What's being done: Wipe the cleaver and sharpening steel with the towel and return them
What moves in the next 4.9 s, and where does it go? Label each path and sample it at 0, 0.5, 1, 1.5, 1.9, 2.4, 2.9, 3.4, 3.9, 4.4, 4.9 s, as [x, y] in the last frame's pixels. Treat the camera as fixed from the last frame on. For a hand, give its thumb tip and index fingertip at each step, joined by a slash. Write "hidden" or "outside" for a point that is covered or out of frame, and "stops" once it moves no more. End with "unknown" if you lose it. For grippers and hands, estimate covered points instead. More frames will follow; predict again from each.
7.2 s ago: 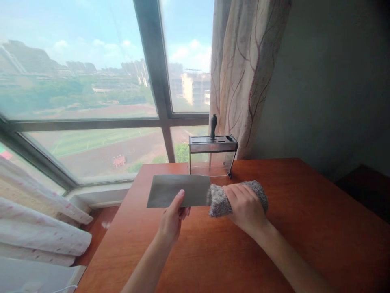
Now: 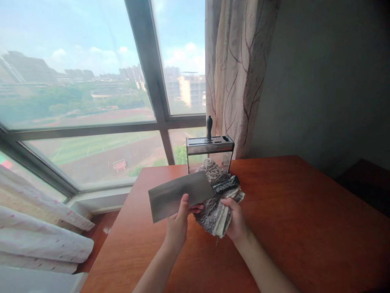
fluffy grey towel: [218, 201] [228, 190] [232, 187] [243, 182] [220, 192] [227, 188] [220, 195] [222, 198] [219, 200] [223, 190] [227, 193]
left hand: [190, 195]/[197, 201] [184, 193]/[187, 192] [181, 193]/[183, 192] [182, 194]/[184, 193] [181, 193]/[187, 195] [183, 195]/[189, 196] [182, 194]/[188, 193] [186, 195]/[190, 201] [182, 192]/[186, 199] [178, 191]/[179, 191] [180, 193]/[185, 194]
right hand: [220, 199]/[210, 196] [236, 194]/[232, 185] [244, 189]/[240, 180] [233, 193]/[241, 183] [213, 209]/[215, 192] [222, 197]/[225, 183] [214, 210]/[211, 193] [221, 206]/[215, 194] [219, 205]/[218, 202] [225, 196]/[221, 182] [244, 187]/[225, 178]

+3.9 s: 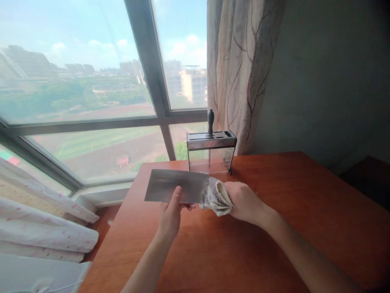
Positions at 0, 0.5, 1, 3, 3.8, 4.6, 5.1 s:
steel cleaver with dark handle: [183, 187] [180, 185] [183, 187] [193, 191] [193, 198] [183, 184] [185, 185]
fluffy grey towel: [220, 196] [224, 187] [228, 190] [234, 192] [229, 196] [228, 195] [233, 189]
left hand: [181, 189]/[186, 195] [178, 187]/[179, 187] [180, 189]/[185, 190] [193, 193]/[202, 199] [202, 205]/[208, 213] [183, 188]/[188, 191] [182, 189]/[189, 192]
right hand: [219, 202]/[218, 199] [226, 193]/[222, 179] [246, 184]/[226, 174] [238, 193]/[229, 183] [237, 188]/[224, 184] [226, 192]/[238, 178] [224, 201]/[230, 183]

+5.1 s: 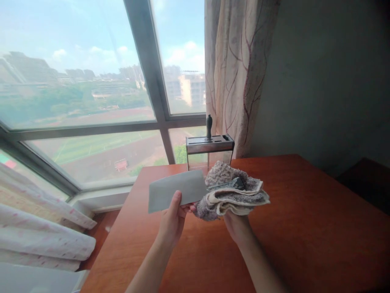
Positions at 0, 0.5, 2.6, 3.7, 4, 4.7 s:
steel cleaver with dark handle: [184, 189] hidden [189, 207] [188, 193] [187, 190] [188, 196]
fluffy grey towel: [230, 192] [220, 201] [222, 203] [223, 204] [228, 198] [225, 199]
right hand: [222, 204]/[228, 186] [217, 205]/[219, 192] [222, 197]/[223, 187] [216, 207]/[225, 188] [223, 206]/[229, 187] [227, 198]/[218, 189]

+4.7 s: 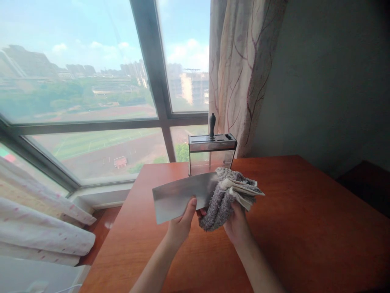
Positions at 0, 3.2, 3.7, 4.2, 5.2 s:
fluffy grey towel: [228, 197] [249, 200] [247, 196] [246, 193] [246, 204]
left hand: [198, 200]/[205, 213] [188, 191]/[192, 197] [193, 196]/[201, 206] [186, 193]/[194, 202] [188, 193]/[192, 205]
right hand: [230, 196]/[221, 187] [260, 208]/[243, 195] unknown

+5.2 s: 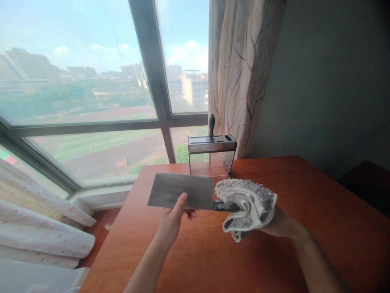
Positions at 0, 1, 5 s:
fluffy grey towel: [246, 207] [233, 216] hidden
right hand: [243, 223]/[240, 202] [233, 221]/[229, 215] unknown

